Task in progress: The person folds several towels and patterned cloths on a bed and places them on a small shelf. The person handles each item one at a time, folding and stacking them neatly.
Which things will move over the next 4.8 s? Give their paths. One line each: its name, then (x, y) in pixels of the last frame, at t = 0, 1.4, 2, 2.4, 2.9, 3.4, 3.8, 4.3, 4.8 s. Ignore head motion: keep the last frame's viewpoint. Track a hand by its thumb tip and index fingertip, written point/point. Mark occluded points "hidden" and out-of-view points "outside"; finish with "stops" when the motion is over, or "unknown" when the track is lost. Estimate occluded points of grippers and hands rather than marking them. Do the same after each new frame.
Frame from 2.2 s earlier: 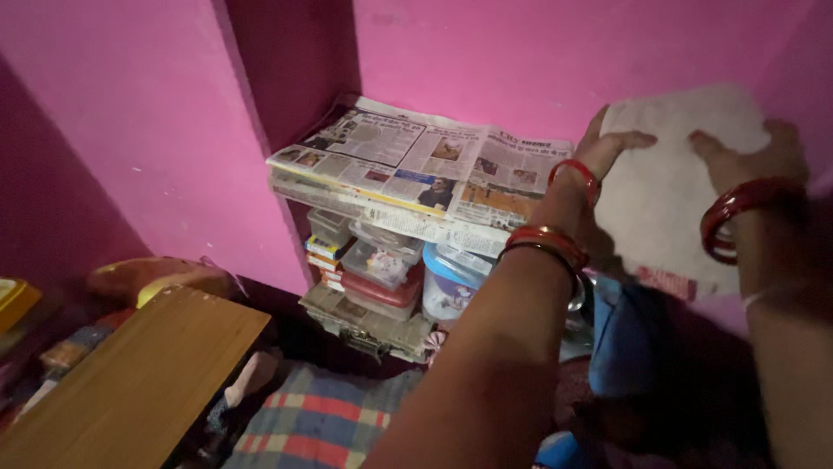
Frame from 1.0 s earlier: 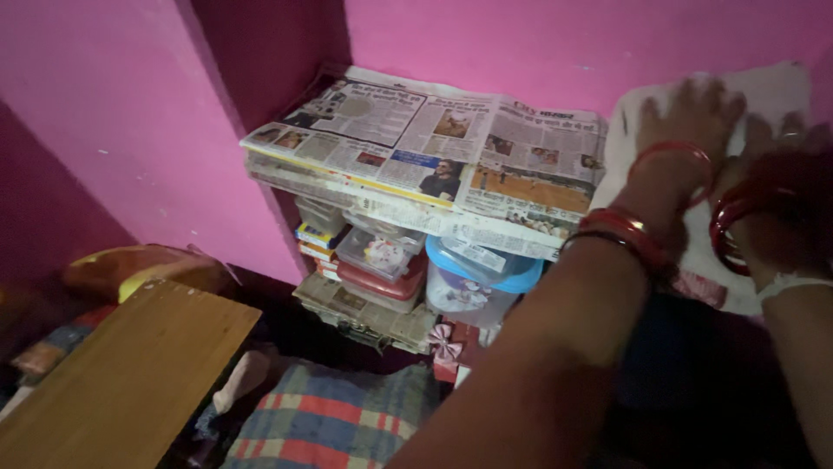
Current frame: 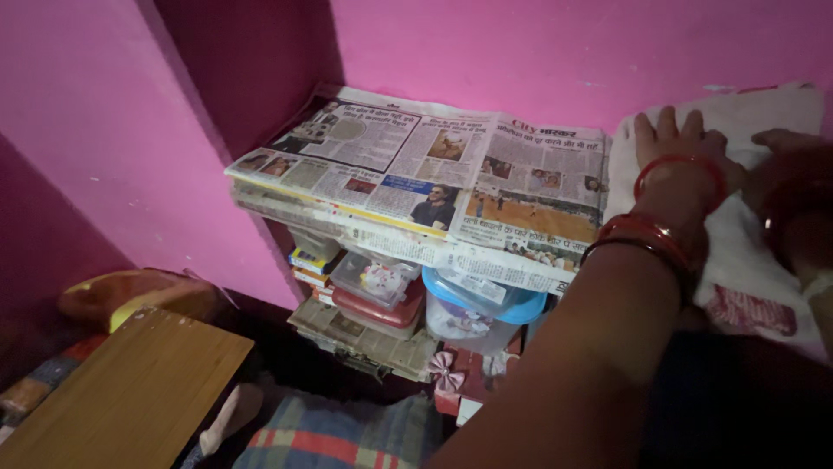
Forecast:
folded beige towel with red print: (729, 215) (710, 221) (704, 230) (701, 230) (708, 222) (708, 223) (743, 199) stops
left hand: (733, 165)/(714, 134) (683, 150)/(665, 129) (679, 163)/(667, 138) (681, 168)/(671, 159) (694, 155)/(686, 143) (693, 149)/(676, 123) (733, 144)/(714, 131) (671, 165)/(684, 139) (655, 234)/(668, 203)
right hand: (750, 169)/(759, 155) (690, 156)/(699, 138) (694, 167)/(689, 146) (691, 167)/(696, 147) (701, 157)/(703, 140) (716, 149)/(726, 131) (782, 127)/(768, 127) (790, 185)/(753, 190) (806, 279)/(766, 278)

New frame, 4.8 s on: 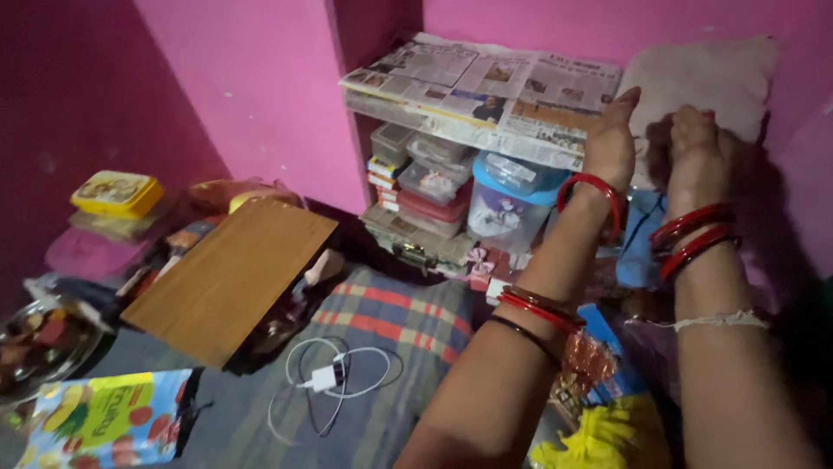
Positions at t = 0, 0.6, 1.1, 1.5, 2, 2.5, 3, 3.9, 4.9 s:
left hand: (619, 107)/(633, 96) (598, 145)/(610, 126) (579, 190)/(593, 163) (547, 232)/(564, 198) (486, 364)/(518, 316) outside outside unknown
right hand: (695, 120)/(676, 123) (665, 168)/(661, 159) (686, 219)/(679, 205) (675, 270)/(646, 243) (645, 436)/(610, 369) outside outside unknown

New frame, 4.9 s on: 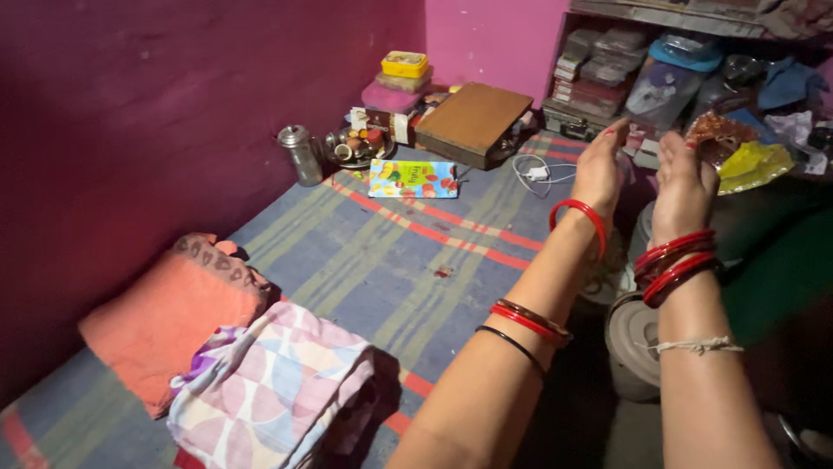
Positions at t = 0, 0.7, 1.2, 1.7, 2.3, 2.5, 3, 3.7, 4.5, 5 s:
left hand: (609, 131)/(628, 117) (579, 139)/(595, 125) (545, 155)/(561, 138) (482, 184)/(505, 166) (437, 206)/(462, 186) (419, 211)/(441, 191) (356, 213)/(383, 193) (184, 243)/(221, 221) (35, 240)/(72, 218) (46, 232)/(83, 214)
right hand: (693, 143)/(666, 135) (656, 154)/(629, 146) (611, 169)/(592, 159) (537, 215)/(521, 199) (486, 241)/(475, 222) (471, 239)/(464, 222) (413, 239)/(414, 219) (220, 273)/(241, 252) (80, 227)/(101, 212) (111, 215)/(114, 215)

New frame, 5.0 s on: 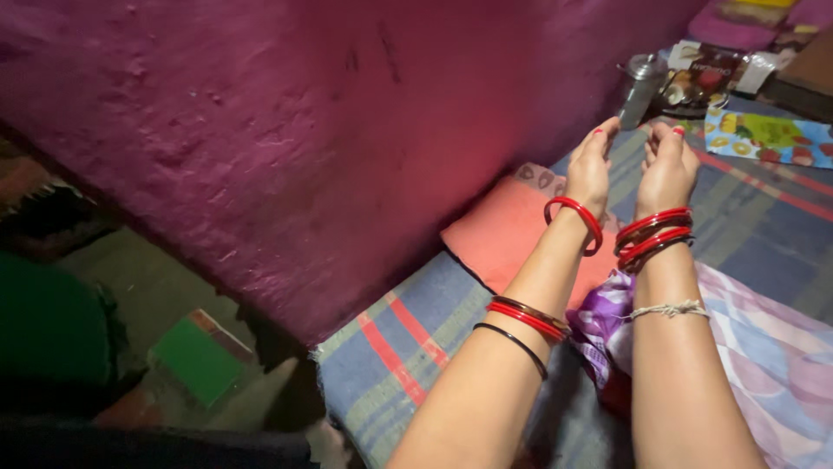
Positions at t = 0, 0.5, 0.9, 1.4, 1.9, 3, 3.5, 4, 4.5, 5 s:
coral towel with heart border: (521, 237) (521, 237) (521, 237) (521, 237) (515, 227) (518, 222) (521, 226) (520, 227) (525, 230) (524, 219)
left hand: (597, 131)/(617, 119) (528, 166)/(541, 155) (492, 182)/(495, 172) (467, 204)/(458, 208) (484, 230)/(446, 222) (489, 203)/(473, 180) (482, 216)/(445, 221) (495, 228)/(443, 226) (502, 225)/(453, 231) (512, 224)/(464, 209)
right hand: (680, 127)/(647, 127) (592, 146)/(573, 156) (553, 152)/(540, 157) (521, 163)/(525, 174) (501, 207)/(515, 186) (495, 207)/(524, 190) (501, 216)/(521, 191) (502, 229)/(522, 189) (512, 225)/(535, 197) (525, 215)/(552, 159)

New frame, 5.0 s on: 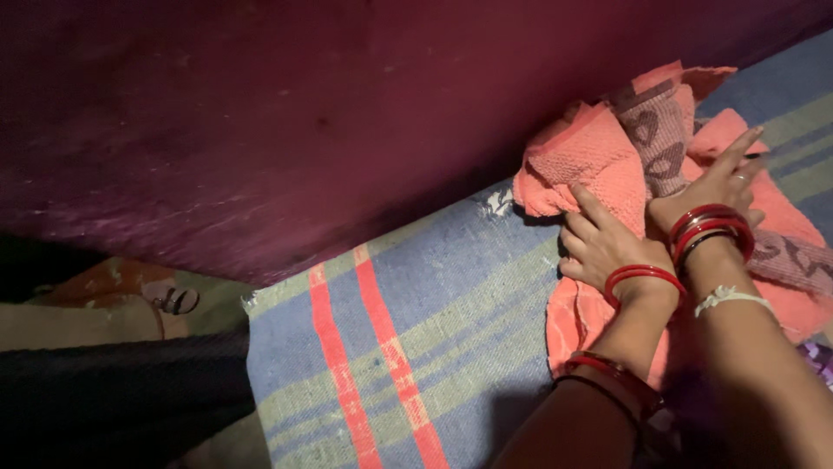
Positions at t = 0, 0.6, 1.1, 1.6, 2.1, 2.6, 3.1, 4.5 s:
coral towel with heart border: (657, 219) (666, 225) (677, 226) (682, 231) (774, 263) outside outside outside
left hand: (644, 235)/(568, 186) (631, 233)/(590, 187) (666, 252)/(607, 189) (643, 255)/(597, 180) (732, 267)/(706, 171) outside outside outside
right hand: (664, 217)/(770, 132) (675, 233)/(758, 171) (685, 223)/(759, 170) (660, 228)/(747, 175) (737, 250)/outside outside outside outside

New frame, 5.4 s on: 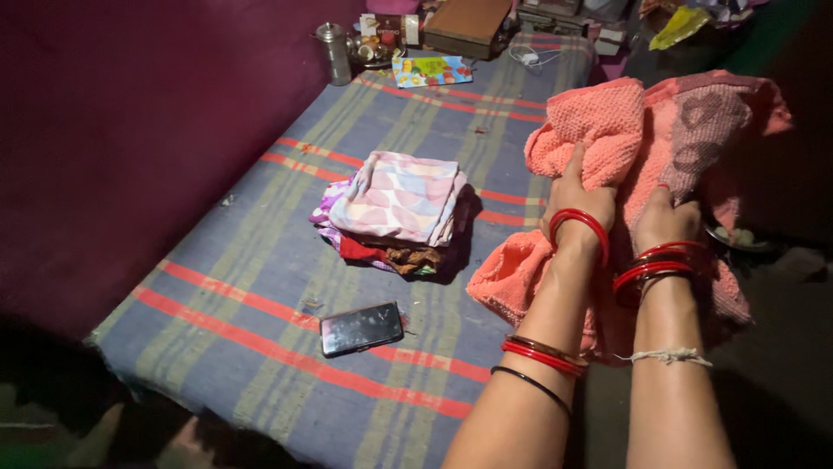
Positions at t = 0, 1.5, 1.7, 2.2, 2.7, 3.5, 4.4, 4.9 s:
coral towel with heart border: (629, 208) (736, 206) (733, 198) (714, 142) (700, 96) (713, 59) (704, 17) outside
left hand: (612, 186)/(577, 138) (736, 187)/(703, 143) (733, 180)/(700, 135) (714, 120)/(681, 85) (697, 72)/(672, 42) (714, 33)/(688, 10) outside outside
right hand: (664, 186)/(680, 202) (767, 189)/(775, 209) (764, 178)/(770, 198) (741, 122)/(752, 137) (724, 79)/(739, 93) (737, 42)/(745, 56) (724, 1)/(723, 17) outside

